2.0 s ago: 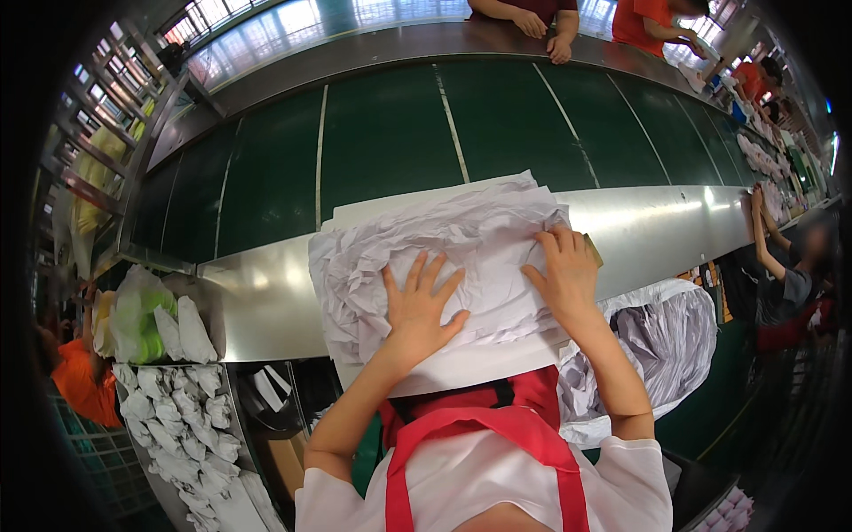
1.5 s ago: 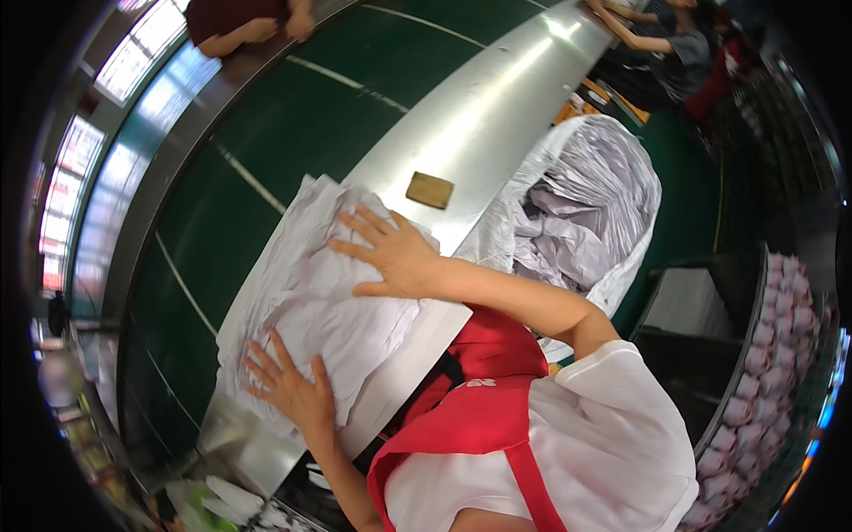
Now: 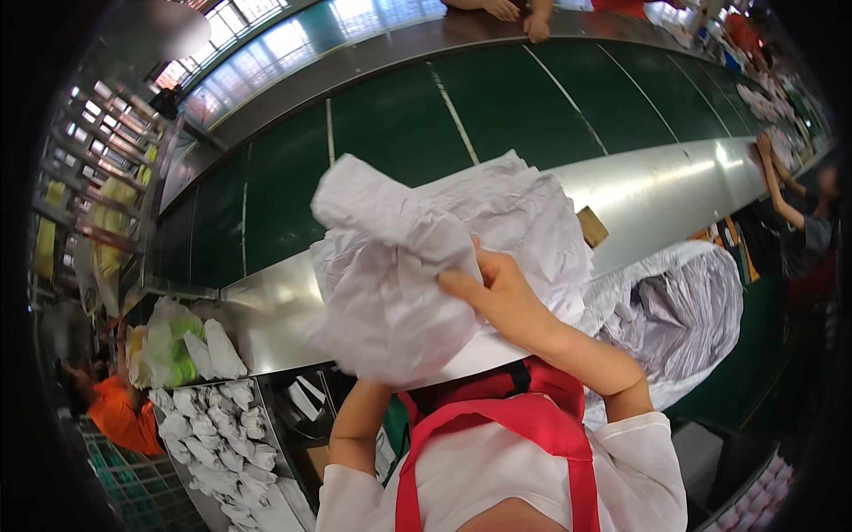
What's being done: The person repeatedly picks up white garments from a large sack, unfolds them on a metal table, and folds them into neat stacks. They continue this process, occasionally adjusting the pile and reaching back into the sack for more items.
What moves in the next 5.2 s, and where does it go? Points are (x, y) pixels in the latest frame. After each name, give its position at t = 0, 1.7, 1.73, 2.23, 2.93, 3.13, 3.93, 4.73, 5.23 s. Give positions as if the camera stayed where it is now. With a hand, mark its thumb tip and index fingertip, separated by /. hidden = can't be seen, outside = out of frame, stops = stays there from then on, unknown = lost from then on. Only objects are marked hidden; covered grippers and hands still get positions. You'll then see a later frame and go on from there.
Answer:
crumpled white paper sheet: (397, 273) (415, 266) (417, 259) (449, 284) (425, 290) (418, 307) (451, 271) (471, 262) (471, 262)
left hand: (448, 307)/(442, 265) (339, 273)/(338, 271) (331, 272)/(331, 270) (350, 323)/(338, 298) (324, 312)/(320, 313) (260, 319)/(260, 321) (459, 296)/(443, 239) outside/(620, 508) (499, 284)/(503, 237)
right hand: (467, 270)/(464, 266) (519, 284)/(515, 231) (524, 277)/(517, 229) (533, 278)/(502, 252) (502, 308)/(505, 271) (558, 277)/(558, 259) (493, 263)/(494, 213) (621, 310)/(631, 300) (632, 318)/(634, 315)

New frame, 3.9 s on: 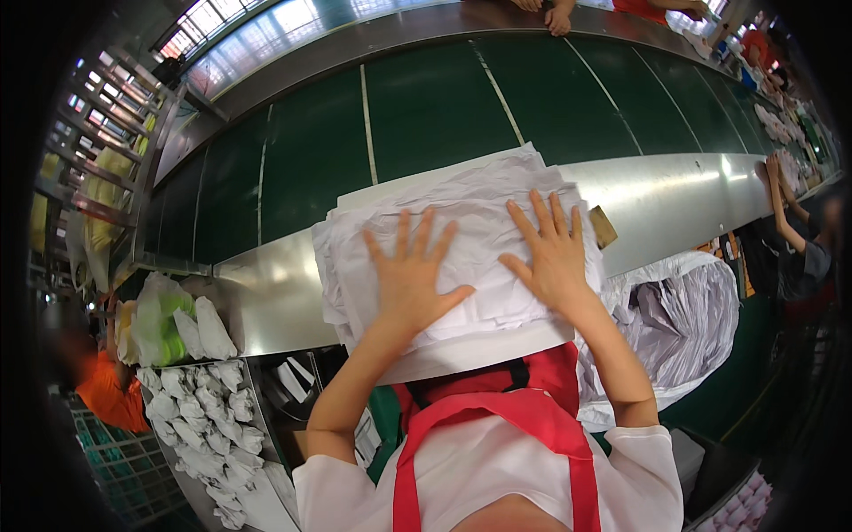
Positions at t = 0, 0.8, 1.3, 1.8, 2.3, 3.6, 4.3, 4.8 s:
crumpled white paper sheet: (459, 259) (480, 252) stops
crumpled white paper sheet: hidden hidden hidden (637, 342) (629, 347) (670, 283) (436, 250) (452, 240)
left hand: (465, 286)/(455, 225) outside/(655, 524) (511, 279)/(522, 230) unknown
right hand: (504, 255)/(511, 204) (619, 313)/(630, 304) (628, 322)/(631, 320) (641, 359)/(659, 351) (563, 287)/(567, 282) (706, 318)/(702, 283) (465, 330)/(466, 238) (558, 226)/(549, 217)

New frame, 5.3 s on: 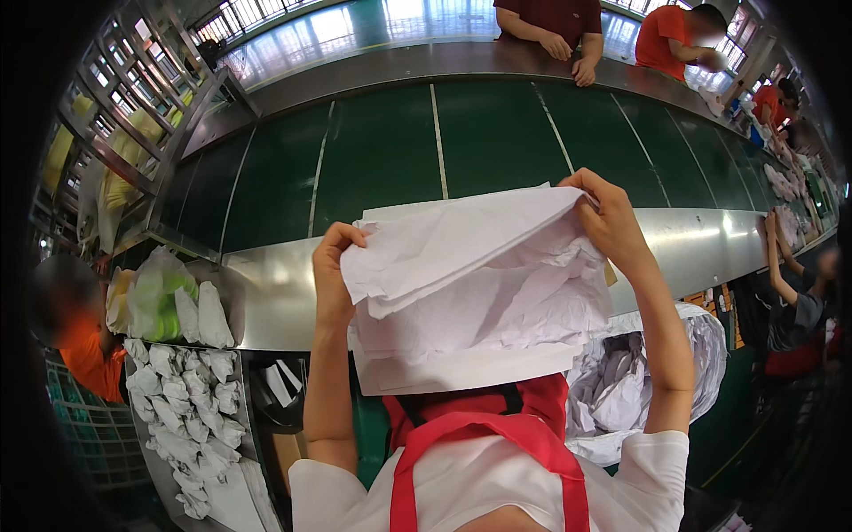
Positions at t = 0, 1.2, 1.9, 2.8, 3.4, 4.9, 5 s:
crumpled white paper sheet: (459, 246) (475, 283) (476, 289) (460, 288) (460, 288) hidden hidden
crumpled white paper sheet: hidden hidden hidden (608, 393) (630, 315) (470, 288) (477, 287)
left hand: (367, 243)/(364, 244) (369, 281)/(383, 272) (456, 310)/(445, 253) unknown
right hand: (569, 203)/(569, 193) (581, 288)/(572, 274) (529, 274)/(540, 234) (631, 394)/(626, 402) (688, 325)/(682, 306) (514, 279)/(520, 265) (541, 283)/(549, 266)

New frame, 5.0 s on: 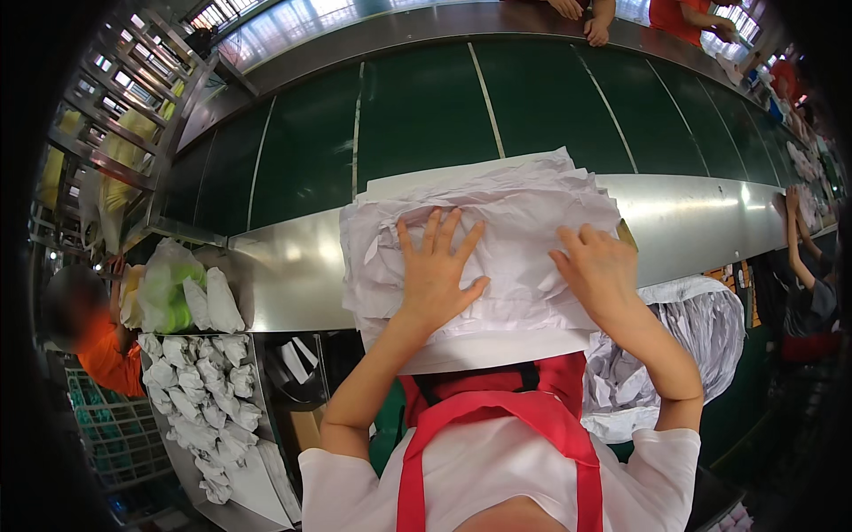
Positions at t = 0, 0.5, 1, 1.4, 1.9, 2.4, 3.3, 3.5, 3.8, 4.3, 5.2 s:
crumpled white paper sheet: (490, 259) (498, 250) (477, 266) (497, 263) (504, 273) (504, 273) (504, 273) (504, 273) (504, 273) hidden hidden
crumpled white paper sheet: hidden hidden hidden hidden (634, 349) (674, 357) (468, 226) (464, 234) (463, 235) (486, 247) (504, 261)
left hand: (481, 280)/(481, 228) (482, 284)/(480, 227) (445, 269)/(427, 220) (469, 270)/(486, 215) (519, 293)/(537, 240) (524, 291)/(541, 238) (365, 239)/(364, 232) (359, 247)/(348, 236) (507, 309)/(511, 291) (477, 268)/(460, 214) (498, 290)/(513, 231)
right hand: (558, 255)/(566, 237) (432, 298)/(440, 219) (530, 253)/(548, 208) (518, 250)/(542, 203) (628, 341)/(666, 332) (690, 356)/(695, 345) (568, 240)/(562, 227) (573, 248)/(571, 240) (560, 227)/(565, 210) (513, 273)/(519, 219) (644, 335)/(649, 338)

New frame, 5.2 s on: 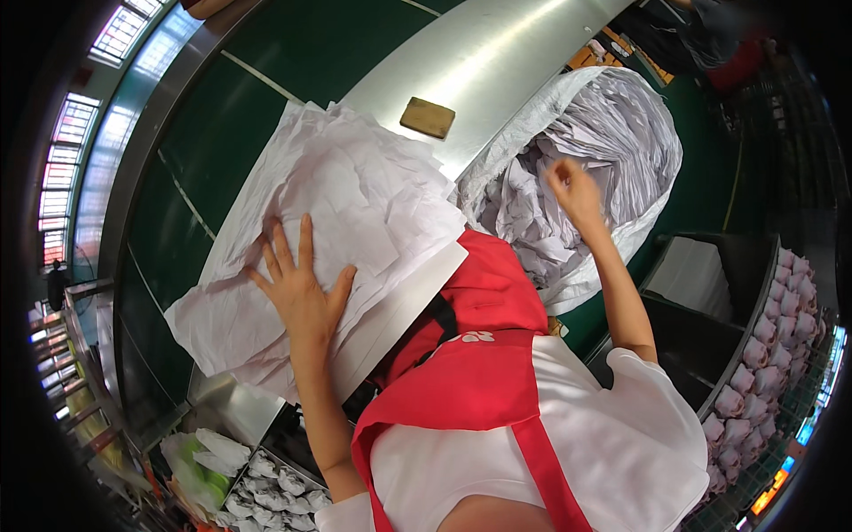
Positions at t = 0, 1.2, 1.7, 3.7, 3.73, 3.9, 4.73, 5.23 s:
crumpled white paper sheet: (532, 206) (288, 294) (273, 278) (328, 250) (326, 247) (320, 246) (320, 246) hidden
crumpled white paper sheet: hidden hidden hidden (513, 207) (513, 207) (513, 207) (519, 132) (273, 276)
left hand: (348, 271)/(307, 217) (293, 317)/(251, 267) (246, 330)/(232, 321) (266, 310)/(215, 295) (271, 305)/(219, 286) (336, 269)/(293, 219) (361, 277)/(306, 222) (254, 341)/(247, 299)
right hand: (547, 176)/(555, 174) (337, 286)/(366, 275) (317, 258)/(286, 224) (500, 135)/(499, 109) (530, 135)/(529, 118) (555, 173)/(555, 171) (537, 156)/(526, 138) (262, 277)/(267, 251)

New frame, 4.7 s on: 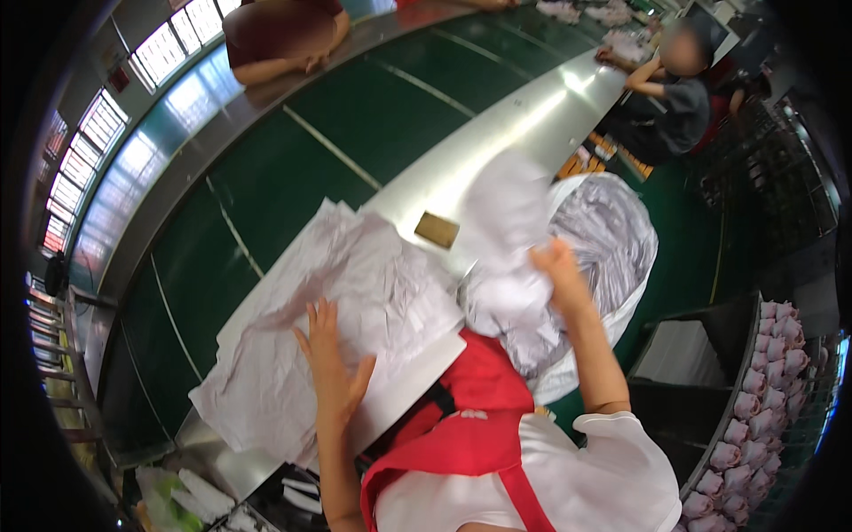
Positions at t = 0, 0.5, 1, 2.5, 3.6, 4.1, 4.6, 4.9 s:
crumpled white paper sheet: (509, 246) (303, 344) (323, 360) (280, 316) (285, 361) (311, 333) stops
left hand: (376, 357)/(334, 305) (272, 397)/(266, 362) (280, 388)/(274, 354) (247, 402)/(228, 385) (271, 451)/(253, 443) (326, 400)/(320, 355) (590, 463)/(622, 413) (589, 485)/(617, 439)
right hand: (522, 263)/(515, 248) (303, 340)/(305, 321) (315, 364)/(312, 351) (318, 291)/(312, 256) (379, 241)/(365, 221) (354, 339)/(331, 324) (346, 344)/(327, 326) (345, 345)/(323, 325)

